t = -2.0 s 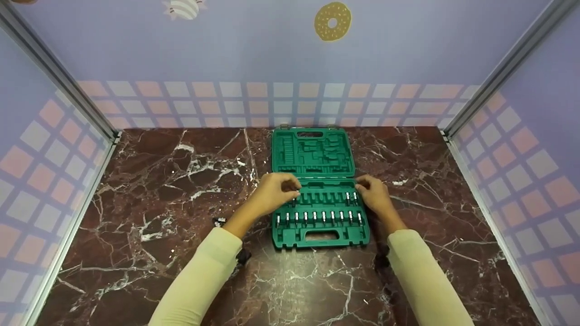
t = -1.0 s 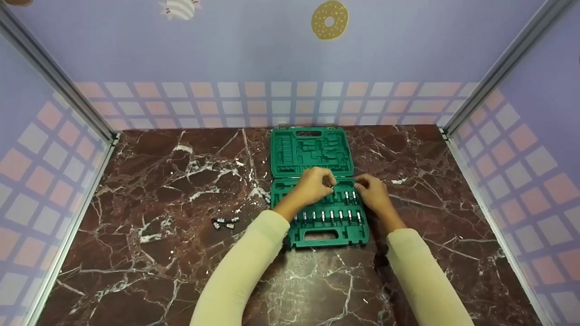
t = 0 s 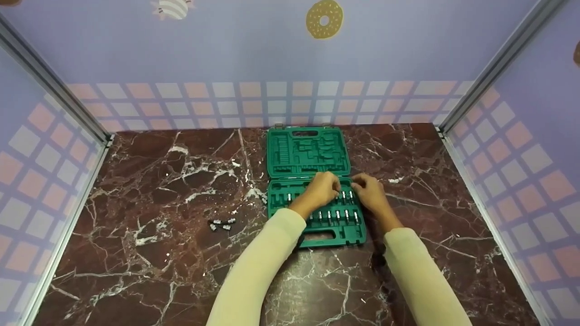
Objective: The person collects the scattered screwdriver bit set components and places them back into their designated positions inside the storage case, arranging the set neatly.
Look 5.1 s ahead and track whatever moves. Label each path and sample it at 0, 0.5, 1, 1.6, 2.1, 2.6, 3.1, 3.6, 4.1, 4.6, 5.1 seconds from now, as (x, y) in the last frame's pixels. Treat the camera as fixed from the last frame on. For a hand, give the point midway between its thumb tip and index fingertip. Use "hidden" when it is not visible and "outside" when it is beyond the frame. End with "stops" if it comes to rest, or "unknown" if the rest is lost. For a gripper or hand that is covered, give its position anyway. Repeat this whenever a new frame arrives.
left hand: (337, 188) (335, 185) (334, 185) (334, 185) (330, 182) (318, 181) (296, 180) (254, 186) (233, 200) (220, 220) (213, 225)

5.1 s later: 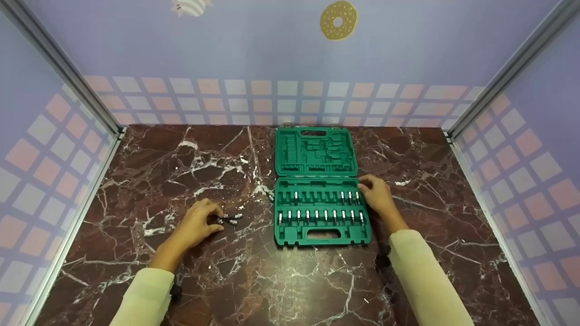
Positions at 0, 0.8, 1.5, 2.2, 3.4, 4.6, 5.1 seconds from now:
small chrome bit socket: (219, 221) (218, 222) (216, 221) (231, 209) (283, 189) (330, 183) (335, 189)
left hand: (220, 219) (219, 221) (215, 217) (230, 206) (282, 186) (330, 180) (334, 186)

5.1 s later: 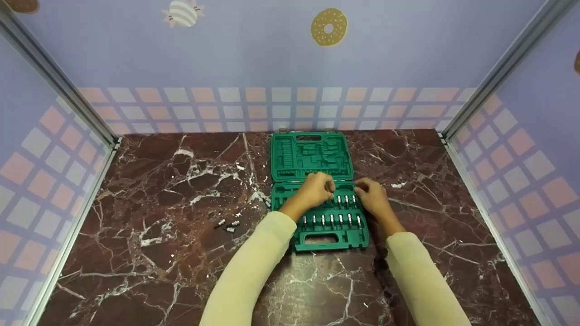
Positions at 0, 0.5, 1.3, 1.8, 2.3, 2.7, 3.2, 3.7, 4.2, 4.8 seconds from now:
left hand: (331, 190) (331, 194) (331, 190) (330, 189) (330, 189) (329, 189) (315, 187) (285, 184) (258, 186) (227, 205)

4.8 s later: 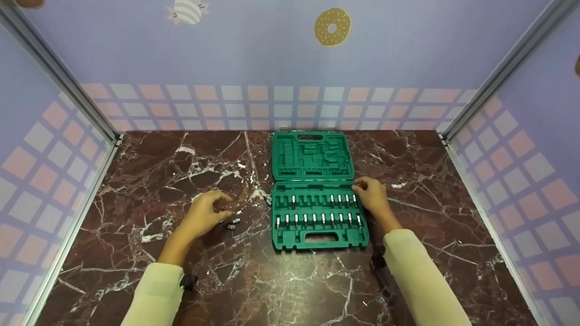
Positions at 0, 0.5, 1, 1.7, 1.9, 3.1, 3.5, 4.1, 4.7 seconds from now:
small chrome bit socket: (221, 220) (221, 220) (221, 220) (220, 219) (220, 218) (262, 199) (278, 193) (306, 188) (325, 195)
left hand: (228, 203) (220, 214) (220, 216) (217, 216) (216, 215) (260, 196) (277, 190) (304, 184) (324, 192)

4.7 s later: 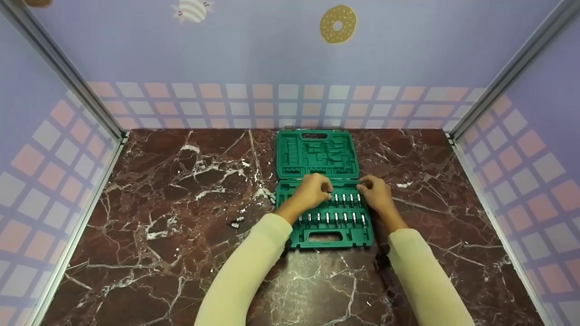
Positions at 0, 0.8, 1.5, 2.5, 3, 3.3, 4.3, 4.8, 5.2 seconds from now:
left hand: (328, 191) (326, 190) (326, 189) (299, 181) (280, 190) (263, 200) (234, 222) stops

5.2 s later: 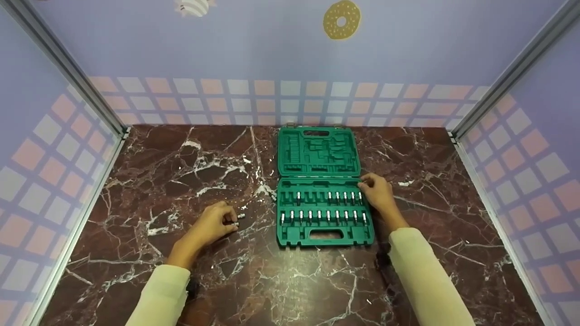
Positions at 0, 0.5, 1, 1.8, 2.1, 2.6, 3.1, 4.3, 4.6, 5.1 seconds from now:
small chrome bit socket: (235, 223) (235, 222) (241, 215) (266, 199) (282, 192) (305, 186) (320, 189) (323, 195) stops
left hand: (234, 222) (234, 220) (240, 212) (265, 197) (280, 190) (303, 183) (319, 186) stops

